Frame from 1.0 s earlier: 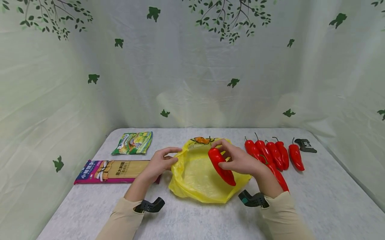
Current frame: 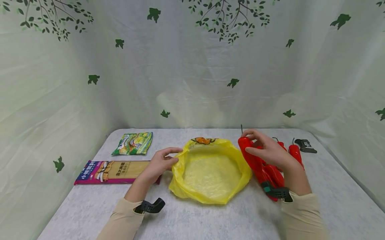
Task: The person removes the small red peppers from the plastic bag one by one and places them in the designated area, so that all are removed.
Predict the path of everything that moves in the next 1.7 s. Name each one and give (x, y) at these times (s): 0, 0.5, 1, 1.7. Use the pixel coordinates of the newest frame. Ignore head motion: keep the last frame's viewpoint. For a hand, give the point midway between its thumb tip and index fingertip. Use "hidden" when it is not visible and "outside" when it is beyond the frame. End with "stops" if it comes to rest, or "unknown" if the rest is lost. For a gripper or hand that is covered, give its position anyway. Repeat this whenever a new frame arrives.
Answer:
small red pepper: (251, 155) (267, 152) (282, 158) (289, 172)
right hand: (238, 144) (253, 141) (269, 146) (277, 157)

